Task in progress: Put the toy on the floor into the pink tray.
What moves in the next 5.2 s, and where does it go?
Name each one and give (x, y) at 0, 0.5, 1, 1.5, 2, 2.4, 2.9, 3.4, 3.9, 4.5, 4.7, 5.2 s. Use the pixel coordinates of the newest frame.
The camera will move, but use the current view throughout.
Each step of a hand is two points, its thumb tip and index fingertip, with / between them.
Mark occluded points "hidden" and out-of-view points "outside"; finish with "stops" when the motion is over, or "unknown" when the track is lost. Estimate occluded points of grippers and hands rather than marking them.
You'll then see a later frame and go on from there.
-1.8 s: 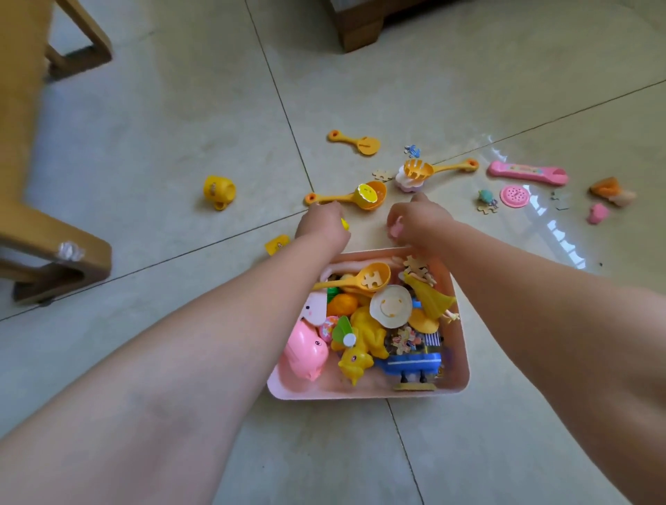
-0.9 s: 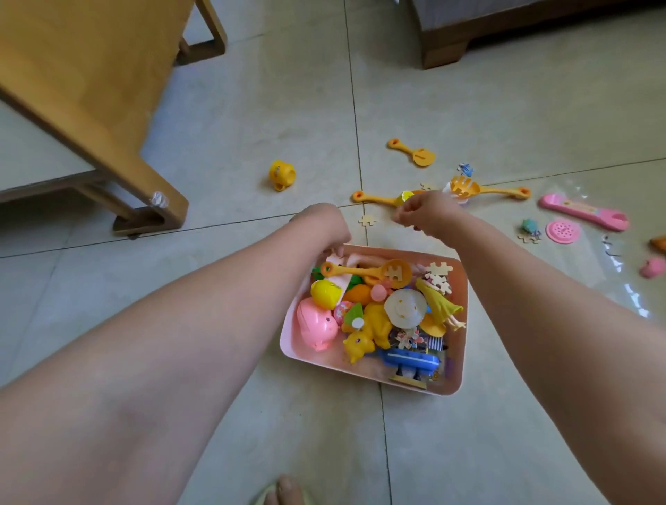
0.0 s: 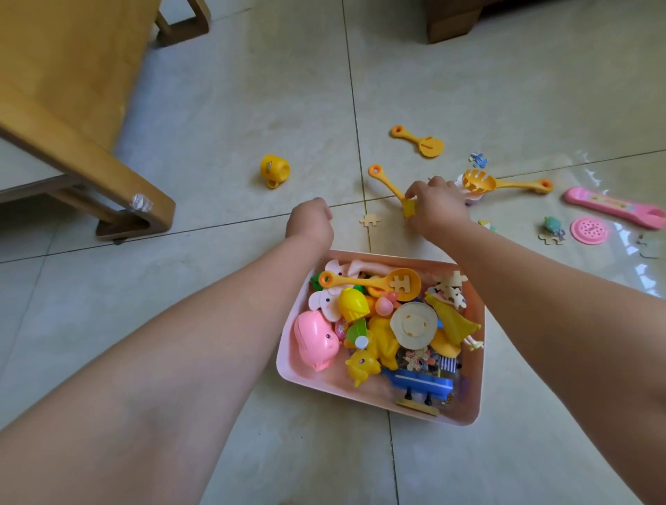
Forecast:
yellow toy cup: (320, 248) (318, 264) (335, 343) stops
yellow toy cup: (275, 171) (275, 171) (275, 171) (275, 171) (298, 189) (324, 210) (338, 291) (330, 299) stops
yellow toy cupcake: (409, 207) (357, 231) (356, 295) stops
orange toy strainer ladle: (393, 188) (387, 191) (387, 191) (387, 191) (381, 188) (373, 199) (372, 262) (394, 274) stops
beige puzzle piece: (369, 220) (369, 220) (369, 220) (369, 220) (369, 220) (369, 220) (369, 220) (369, 220) (370, 219) (377, 218) (372, 257) hidden
green and yellow puzzle piece: (485, 225) (485, 225) (485, 225) (485, 225) (485, 225) (485, 225) (485, 225) (485, 227) (484, 230) (434, 226) (425, 241) (414, 322)
left hand: (311, 225)/(325, 213) (308, 233)/(312, 221) (306, 228)/(302, 215) (290, 189)/(279, 150) (293, 179)/(303, 171) (332, 211)/(318, 179) (344, 258)/(321, 261) (357, 223)/(354, 212) (367, 219)/(362, 209) (381, 226)/(381, 219) (385, 247)/(378, 249) (438, 214)/(423, 192)
right hand: (414, 211)/(412, 192) (344, 231)/(352, 222) (401, 222)/(394, 200) (398, 215)/(380, 201) (391, 210)/(376, 197) (378, 222)/(368, 214) (378, 264)/(371, 259) (465, 235)/(445, 232) (482, 230)/(488, 221) (437, 216)/(431, 215) (419, 231)/(419, 234) (500, 222)/(492, 225)

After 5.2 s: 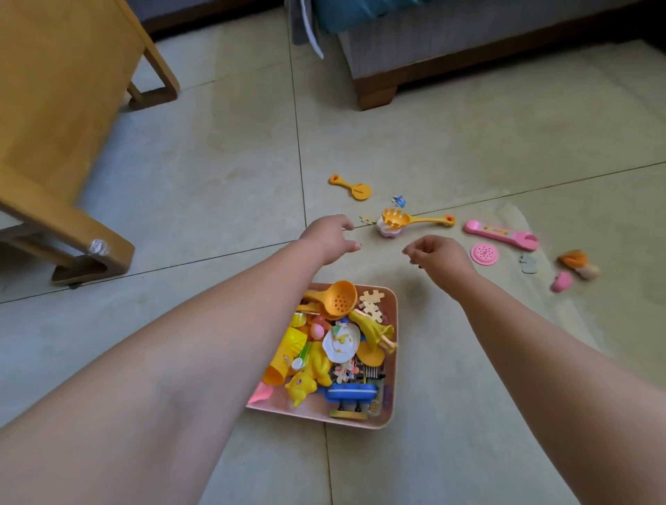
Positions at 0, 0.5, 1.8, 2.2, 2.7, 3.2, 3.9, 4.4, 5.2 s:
white and purple toy cake: (388, 227) (392, 226) (286, 253) (271, 302) stops
orange toy pasta fork: (417, 220) (420, 217) (328, 266) (319, 329) stops
pink toy scoop: (502, 234) (502, 234) (502, 234) (502, 234) (502, 234) (498, 248) (406, 268) (350, 348) (350, 348)
small teal toy: (458, 252) (458, 252) (458, 252) (458, 252) (458, 252) (460, 254) (365, 281) (289, 303) (321, 239)
left hand: (361, 243)/(350, 227) (397, 234)/(382, 197) (290, 264)/(274, 246) (300, 284)/(264, 288) (369, 241)/(370, 242) (461, 257)/(466, 242) (370, 249)/(372, 242) (291, 290)/(281, 296) (464, 256)/(462, 237)
right hand: (410, 249)/(404, 251) (427, 236)/(424, 200) (323, 278)/(321, 248) (324, 286)/(322, 280) (480, 246)/(475, 222) (514, 255)/(516, 250) (407, 267)/(399, 263) (344, 283)/(351, 286) (568, 264)/(572, 247)

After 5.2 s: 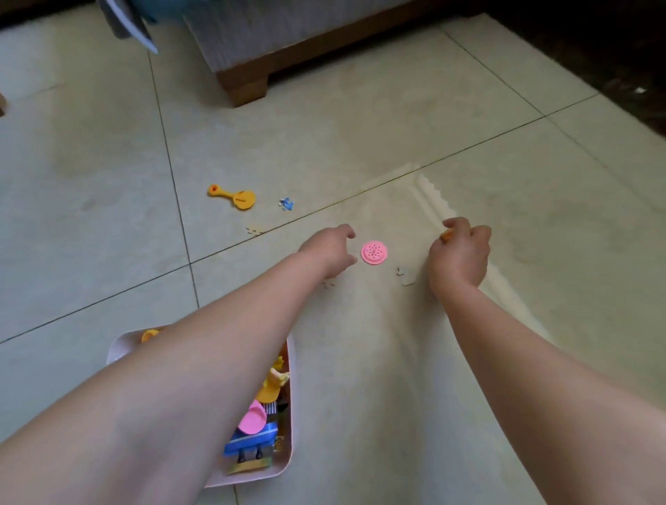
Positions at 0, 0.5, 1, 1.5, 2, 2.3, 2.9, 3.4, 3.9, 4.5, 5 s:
pink tray: (224, 406) (224, 406) (224, 406) (224, 406) (224, 406) (174, 300) (188, 265) stops
small teal toy: (192, 268) (208, 222) stops
pink perforated disc: (374, 252) (380, 256) (291, 251) (224, 339) (222, 258) stops
small orange and beige doll: (448, 235) (433, 244) (320, 254) (219, 294) stops
beige puzzle piece: (329, 284) (329, 284) (329, 284) (329, 284) (329, 284) (329, 284) (329, 284) (329, 274) (296, 259) (138, 263) hidden
grey puzzle piece: (405, 275) (405, 275) (405, 275) (405, 275) (405, 275) (405, 275) hidden hidden (385, 279) (294, 275) hidden
left hand: (353, 254)/(350, 233) (378, 256)/(372, 240) (301, 256)/(297, 250) (215, 319)/(205, 332) (206, 275)/(210, 284) (200, 251)/(209, 253) (308, 268)/(308, 254) (327, 276)/(327, 265) (307, 257)/(310, 248) (168, 252)/(172, 243) (179, 249)/(187, 247)
right hand: (447, 243)/(448, 225) (438, 250)/(429, 237) (307, 254)/(309, 255) (252, 305)/(259, 309) (282, 306)/(281, 304) (262, 298)/(264, 305) (356, 271)/(356, 271) (403, 279)/(402, 273) (408, 273)/(411, 272) (307, 265)/(310, 261) (328, 258)/(325, 244)

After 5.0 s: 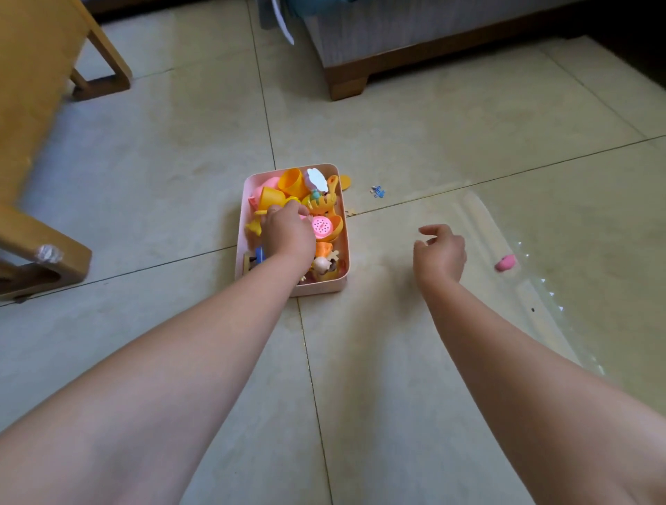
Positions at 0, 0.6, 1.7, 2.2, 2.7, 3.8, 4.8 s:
pink tray: (292, 230) (292, 230) (280, 241) (272, 247) stops
small pink toy animal: (506, 262) hidden (336, 273) (330, 273) stops
blue puzzle piece: (378, 192) (378, 192) (378, 192) (378, 192) (383, 191) hidden outside
beige puzzle piece: (352, 212) (352, 212) (352, 212) (352, 212) hidden (306, 172) hidden
orange toy pizza cutter: (344, 182) (344, 182) (344, 182) (344, 182) (344, 182) (336, 173) (245, 227)
left hand: (301, 212)/(305, 212) (326, 208)/(332, 206) (262, 196)/(255, 177) (304, 190)/(315, 171) (346, 210)/(339, 196) (304, 177)/(315, 174) (216, 223)/(207, 221)
right hand: (428, 242)/(424, 230) (464, 260)/(460, 255) (339, 261)/(321, 235) (375, 213)/(374, 209) (378, 193)/(378, 192) (347, 184)/(351, 182) (258, 196)/(277, 213)

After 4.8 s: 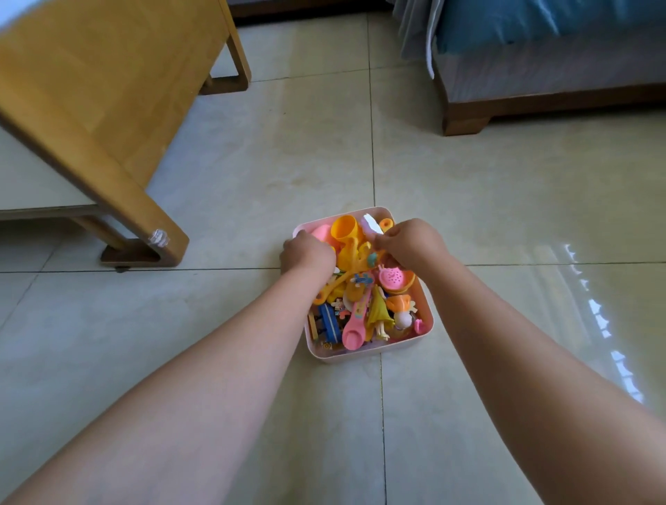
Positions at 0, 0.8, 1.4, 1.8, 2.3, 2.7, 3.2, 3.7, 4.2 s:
pink tray: (362, 284) (366, 280) (343, 351) outside hidden outside outside outside outside
left hand: (316, 245)/(305, 240) (297, 258)/(306, 276) (241, 324)/(253, 342) outside unknown
right hand: (368, 229)/(380, 249) (404, 238)/(409, 263) (423, 300)/(415, 338) (95, 16)/(86, 108) unknown

